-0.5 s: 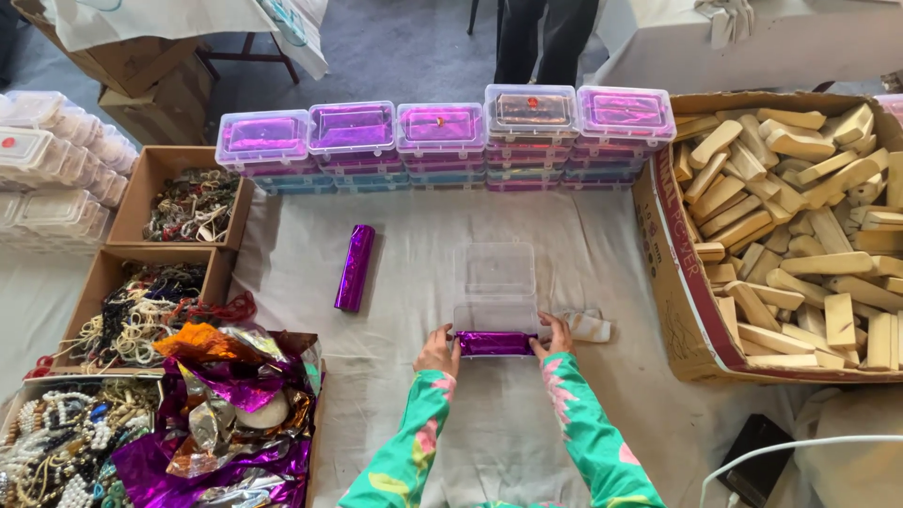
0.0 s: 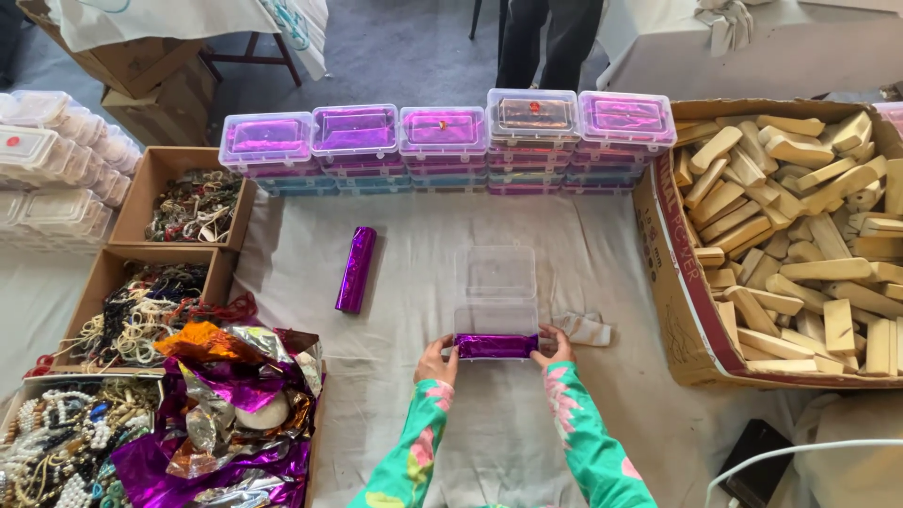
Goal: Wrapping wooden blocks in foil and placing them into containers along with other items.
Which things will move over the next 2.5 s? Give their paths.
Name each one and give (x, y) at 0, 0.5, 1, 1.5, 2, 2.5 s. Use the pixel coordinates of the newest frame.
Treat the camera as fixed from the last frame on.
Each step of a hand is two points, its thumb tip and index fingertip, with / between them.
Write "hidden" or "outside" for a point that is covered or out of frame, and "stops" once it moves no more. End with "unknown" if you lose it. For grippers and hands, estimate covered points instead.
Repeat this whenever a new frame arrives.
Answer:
purple foil-wrapped block: (356, 270) (356, 270) (356, 270) (356, 270) (356, 254) (392, 285)
left hand: (457, 347)/(451, 336) (453, 339)/(451, 332) (458, 336)/(451, 332) (407, 319)/(402, 308) (357, 267)/(345, 248) (406, 304)/(378, 284)
right hand: (530, 352)/(541, 323) (532, 340)/(541, 324) (535, 329)/(543, 317) (556, 328)/(552, 323) stops

